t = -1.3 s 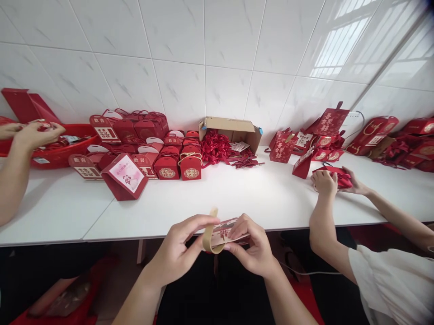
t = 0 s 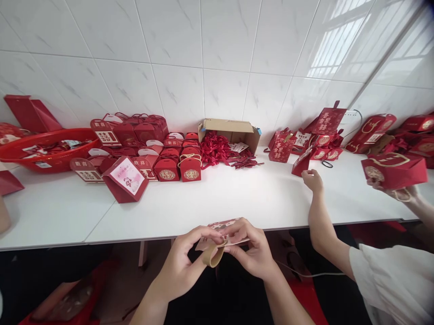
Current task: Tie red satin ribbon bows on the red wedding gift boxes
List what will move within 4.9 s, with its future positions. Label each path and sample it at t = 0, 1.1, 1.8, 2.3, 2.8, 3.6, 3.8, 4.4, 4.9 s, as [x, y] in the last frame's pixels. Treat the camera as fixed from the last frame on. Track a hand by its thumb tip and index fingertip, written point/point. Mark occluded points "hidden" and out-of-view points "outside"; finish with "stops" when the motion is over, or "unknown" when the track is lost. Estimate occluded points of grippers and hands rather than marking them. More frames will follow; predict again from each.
red gift box with cartoon bride: [222, 235] [219, 242] [344, 182] stops
tan handle strap: [214, 255] [204, 227] [353, 161] stops
red gift box with pink panel: [125, 180] [125, 180] [127, 177] [188, 199] [211, 197] [211, 197] [211, 197] [220, 212] [221, 218]
dark red handle strap: hidden hidden hidden hidden [243, 208] [233, 260] [229, 249] [230, 218] [223, 211]
bunch of dark red straps: hidden hidden hidden [246, 164] [240, 181] stops
left hand: [215, 249]/[222, 241] [207, 228]/[200, 217] [135, 186]/[120, 192] [186, 208]/[179, 199] [204, 206]/[193, 191] [232, 246]/[234, 255] [219, 228]/[221, 223] [218, 201]/[205, 181] [221, 206]/[220, 206]
right hand: [225, 249]/[234, 247] [221, 254]/[223, 225] [247, 173]/[246, 165] [243, 165]/[245, 162] [251, 195]/[251, 193] [241, 254]/[239, 266] [235, 243]/[232, 248] [236, 219]/[234, 222] [228, 215]/[227, 214]

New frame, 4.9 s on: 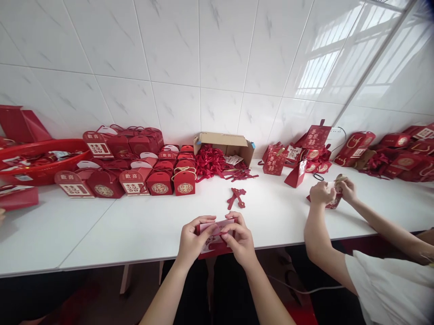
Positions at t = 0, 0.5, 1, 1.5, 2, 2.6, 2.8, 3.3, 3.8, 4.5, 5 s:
red gift box with pink panel: [216, 237] [215, 238] [215, 238] [215, 238] [216, 239] [215, 239] [215, 240] [217, 244] [219, 248] [223, 250] [227, 258]
dark red handle strap: [218, 229] [217, 229] [216, 228] [215, 228] [215, 228] [215, 228] [214, 230] [214, 235] [216, 239] [213, 242] [203, 246]
left hand: [216, 224]/[215, 224] [216, 225]/[216, 227] [216, 225]/[215, 226] [216, 225]/[215, 227] [215, 225]/[215, 227] [214, 227]/[216, 227] [211, 232]/[216, 228] [219, 246]/[212, 235] [217, 247]/[208, 241] [211, 249]/[200, 240] [190, 253]/[189, 258]
right hand: [223, 234]/[222, 233] [223, 233]/[221, 233] [223, 232]/[221, 232] [223, 232]/[220, 233] [223, 231]/[220, 230] [222, 231]/[218, 230] [222, 230]/[217, 230] [222, 235]/[227, 233] [224, 240]/[229, 240] [226, 240]/[234, 238] [227, 243]/[235, 241]

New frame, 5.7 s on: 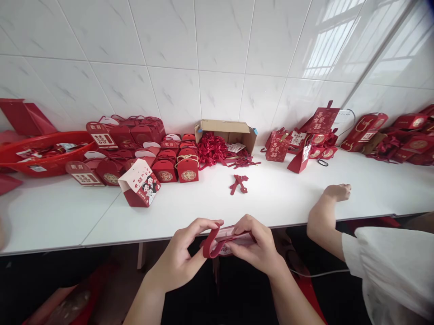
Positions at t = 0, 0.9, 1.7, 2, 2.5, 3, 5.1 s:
red gift box with pink panel: [229, 242] [223, 250] [224, 244] [224, 242] [223, 241] [220, 240] [283, 153]
dark red handle strap: [211, 242] [210, 246] [212, 253] [212, 253] [212, 253] [207, 242] hidden
red and cream cartoon couple box: [140, 183] [140, 183] [140, 183] [140, 183] [140, 183] [140, 183] [178, 216]
left hand: [212, 244]/[219, 233] [218, 239]/[223, 239] [215, 256]/[224, 246] [215, 255]/[224, 247] [214, 253]/[222, 248] [214, 239]/[202, 218] [175, 222]/[169, 217]
right hand: [228, 246]/[237, 237] [224, 251]/[235, 240] [226, 250]/[235, 242] [224, 252]/[235, 246] [225, 253]/[235, 247] [223, 247]/[239, 242] [241, 197]/[238, 196]

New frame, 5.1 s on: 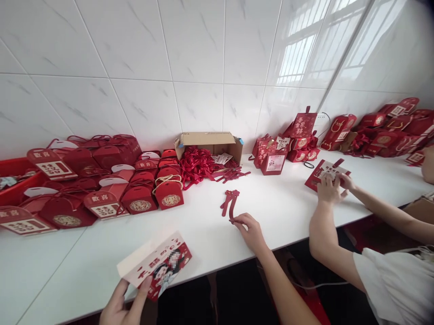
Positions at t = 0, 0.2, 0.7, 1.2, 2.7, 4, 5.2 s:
red and cream cartoon couple box: [157, 266] [186, 243] [194, 246] [194, 246] [214, 262] [211, 277] outside
dark red handle strap: [233, 209] [253, 245] outside outside [228, 305] [240, 297] [217, 303]
left hand: [153, 275]/[147, 266] [179, 254]/[172, 242] [206, 318]/[221, 313] outside [205, 257]/[208, 250] [207, 274]/[213, 269] [211, 298]/[219, 284]
right hand: [235, 222]/[232, 221] [239, 239]/[237, 241] [231, 317]/[225, 324] outside [224, 260]/[219, 262] [223, 263]/[225, 251] [218, 324]/[230, 310]

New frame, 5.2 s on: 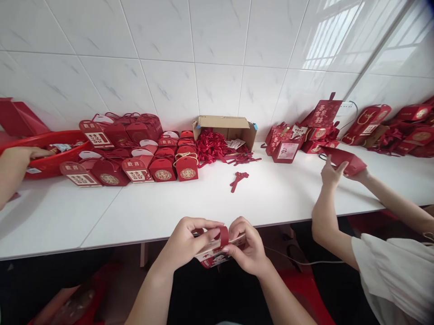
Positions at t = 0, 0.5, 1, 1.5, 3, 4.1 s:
red and cream cartoon couple box: [217, 249] [218, 253] [224, 235] [225, 239] [220, 263] [321, 184]
dark red handle strap: [224, 237] [228, 236] [232, 244] [233, 256] [220, 245] hidden
left hand: [220, 232]/[226, 227] [221, 235]/[229, 227] [223, 247]/[225, 241] [221, 248]/[225, 252] [202, 245]/[193, 225] [149, 209]/[125, 205]
right hand: [224, 248]/[233, 242] [225, 247]/[234, 240] [231, 243]/[239, 241] [230, 248]/[239, 249] [236, 275]/[233, 238] unknown

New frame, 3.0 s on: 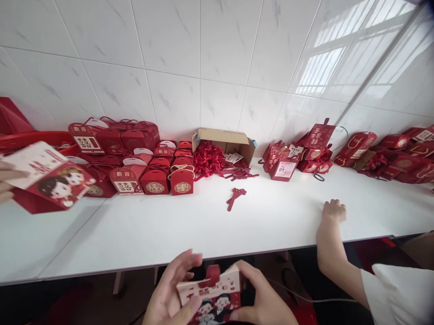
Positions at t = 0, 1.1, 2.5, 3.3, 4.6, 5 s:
red and cream cartoon couple box: [212, 298] [321, 206] stops
dark red handle strap: [213, 274] hidden [349, 184] stops
red and cream cartoon faces box: [47, 178] [47, 178] [204, 234] [204, 234] [201, 224] [201, 224]
dark red handle strap: hidden hidden hidden [235, 193] outside outside
left hand: [196, 286]/[187, 255] [136, 230]/[108, 224] [189, 236]/[192, 234] [187, 238]/[191, 235] outside outside

